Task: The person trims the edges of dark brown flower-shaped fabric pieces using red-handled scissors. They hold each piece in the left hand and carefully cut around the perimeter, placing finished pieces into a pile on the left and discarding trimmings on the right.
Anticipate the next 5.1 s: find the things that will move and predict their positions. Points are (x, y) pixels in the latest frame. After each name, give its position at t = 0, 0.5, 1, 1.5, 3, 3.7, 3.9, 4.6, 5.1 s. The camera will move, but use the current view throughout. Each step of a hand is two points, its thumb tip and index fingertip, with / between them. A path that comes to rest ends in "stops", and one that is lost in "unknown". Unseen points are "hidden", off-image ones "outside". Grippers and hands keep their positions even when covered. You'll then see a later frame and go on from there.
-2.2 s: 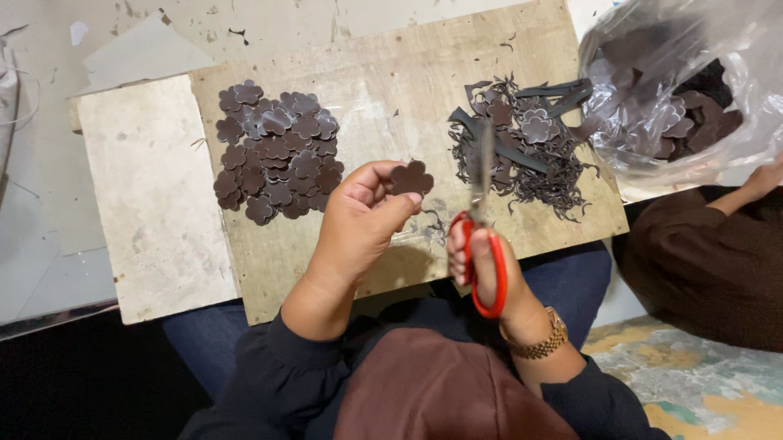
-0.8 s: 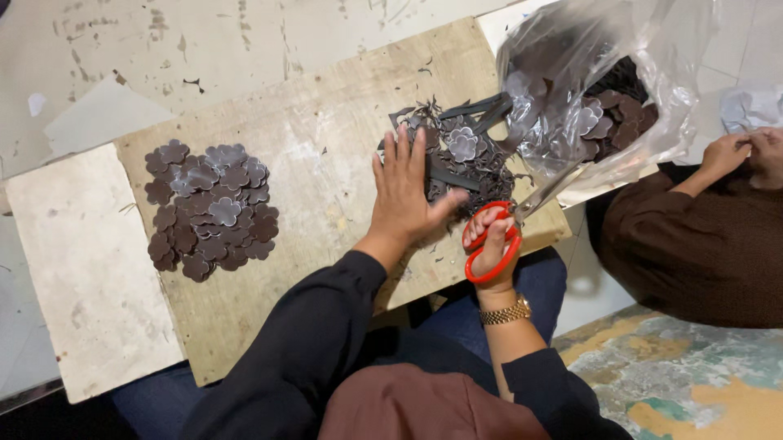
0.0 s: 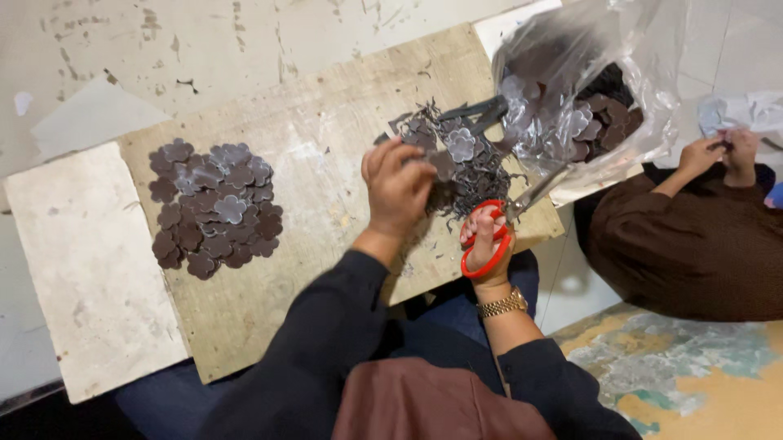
red-handled scissors: (509, 213) (513, 205) (489, 193) (464, 168) (416, 185) (452, 217) (425, 232) (409, 254) (413, 252)
dark brown fabric flower: (440, 166) (406, 186) (365, 219) (373, 218) (351, 225) (376, 198) (360, 188) (367, 190) (377, 191)
left hand: (429, 171)/(429, 170) (393, 192)/(388, 205) (355, 231)/(356, 247) (328, 223)/(319, 184) (344, 205)/(381, 192) (360, 207)/(364, 200) (358, 205)/(350, 196) (366, 208)/(353, 206) (376, 209)/(363, 208)
right hand: (487, 213)/(481, 222) (487, 199)/(480, 213) (459, 209)/(449, 214) (401, 219)/(430, 200) (359, 228)/(385, 220) (408, 250)/(426, 239) (399, 262)/(415, 234) (405, 282)/(390, 266) (412, 279)/(396, 267)

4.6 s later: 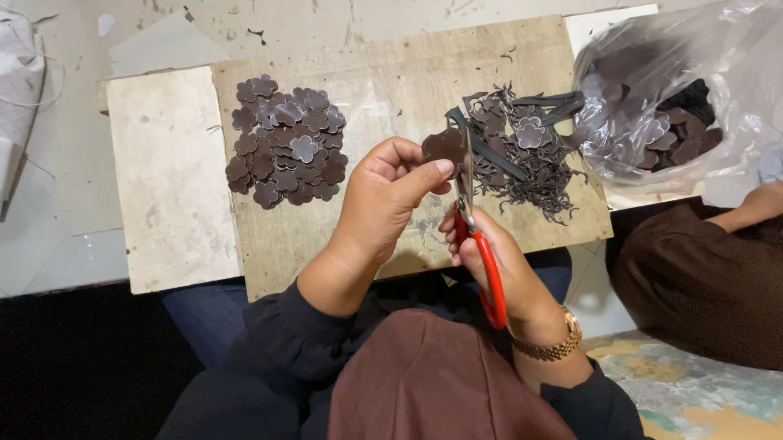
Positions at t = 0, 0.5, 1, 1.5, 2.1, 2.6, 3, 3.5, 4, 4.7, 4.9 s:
dark brown fabric flower: (444, 150) (452, 154) (451, 155) (447, 155) (442, 160) (443, 173) (448, 175) (447, 183) (445, 180) (440, 179) (436, 178)
left hand: (440, 167)/(426, 163) (448, 171)/(434, 168) (448, 171)/(432, 167) (445, 169)/(428, 167) (439, 171)/(434, 165) (444, 181)/(443, 177) (447, 178)/(445, 178) (446, 183)/(447, 181) (445, 177)/(442, 183) (440, 175)/(439, 177) (434, 172)/(435, 174)
right hand: (464, 243)/(443, 230) (471, 241)/(448, 233) (470, 236)/(450, 241) (466, 237)/(444, 236) (464, 239)/(441, 235) (472, 248)/(427, 223) (477, 249)/(432, 224) (477, 244)/(431, 225) (463, 241)/(440, 239) (467, 239)/(451, 251) (465, 242)/(453, 255)

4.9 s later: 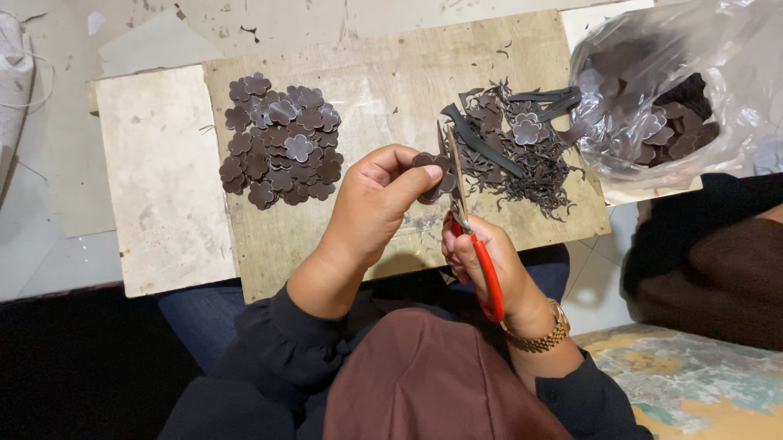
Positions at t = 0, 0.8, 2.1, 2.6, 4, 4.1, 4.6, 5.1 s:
dark brown fabric flower: (433, 176) (427, 176) (428, 177) (426, 177) (417, 168) (418, 167) (420, 165) (426, 163)
left hand: (431, 170)/(432, 172) (428, 167)/(433, 171) (431, 168)/(435, 175) (427, 169)/(431, 175) (426, 178)/(421, 164) (427, 177)/(422, 163) (429, 171)/(426, 158) (433, 176)/(423, 149)

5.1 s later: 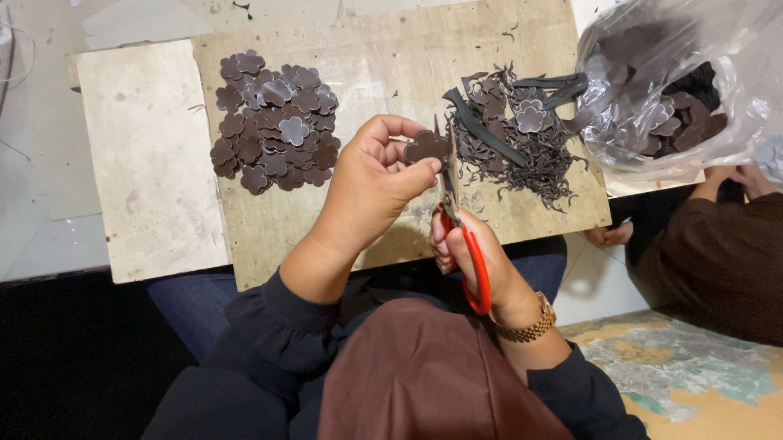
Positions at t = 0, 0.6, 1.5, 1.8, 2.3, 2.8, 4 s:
dark brown fabric flower: (427, 149) (425, 147) (421, 159) (421, 159) (423, 158) (437, 169) (441, 178)
left hand: (434, 163)/(424, 135) (431, 160)/(417, 131) (427, 172)/(413, 136) (427, 171)/(411, 137) (427, 169)/(415, 145) (437, 175)/(428, 164) (442, 174)/(443, 174)
right hand: (455, 232)/(439, 242) (457, 234)/(444, 245) (456, 243)/(437, 248) (453, 243)/(442, 250) (454, 241)/(439, 248) (468, 245)/(429, 232) (467, 237)/(430, 232)

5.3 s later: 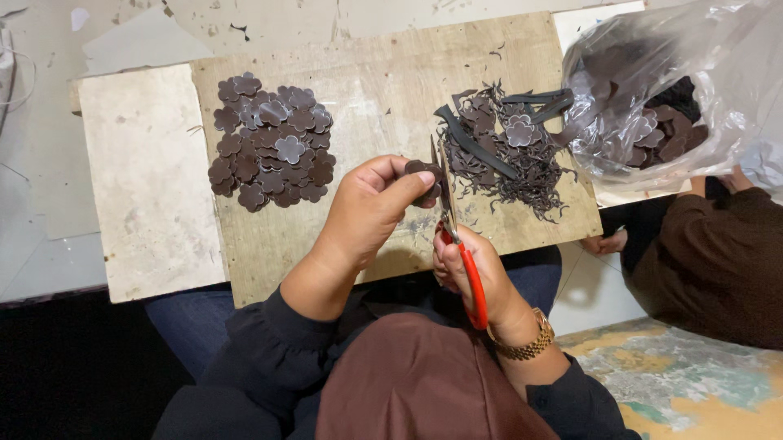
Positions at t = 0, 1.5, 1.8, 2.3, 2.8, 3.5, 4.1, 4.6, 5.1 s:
left hand: (424, 177)/(428, 179) (419, 175)/(421, 175) (421, 175)/(420, 175) (424, 183)/(421, 180) (424, 180)/(421, 171) (427, 187)/(419, 166) (424, 185)/(407, 159) stops

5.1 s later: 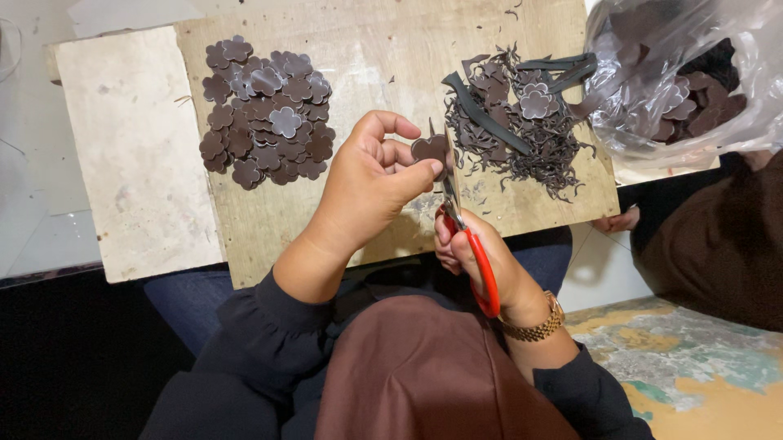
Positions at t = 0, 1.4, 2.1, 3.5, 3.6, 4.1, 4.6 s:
dark brown fabric flower: (432, 153) (433, 167) (442, 171) (435, 166) (436, 166) (426, 163) (422, 163)
left hand: (434, 167)/(417, 135) (437, 174)/(432, 165) (443, 173)/(439, 171) (435, 164)/(436, 164) (436, 162)/(437, 162) (430, 158)/(430, 159) (429, 159)/(430, 161)
right hand: (459, 238)/(444, 245) (468, 239)/(437, 240) (473, 243)/(428, 223) (459, 233)/(445, 243) stops

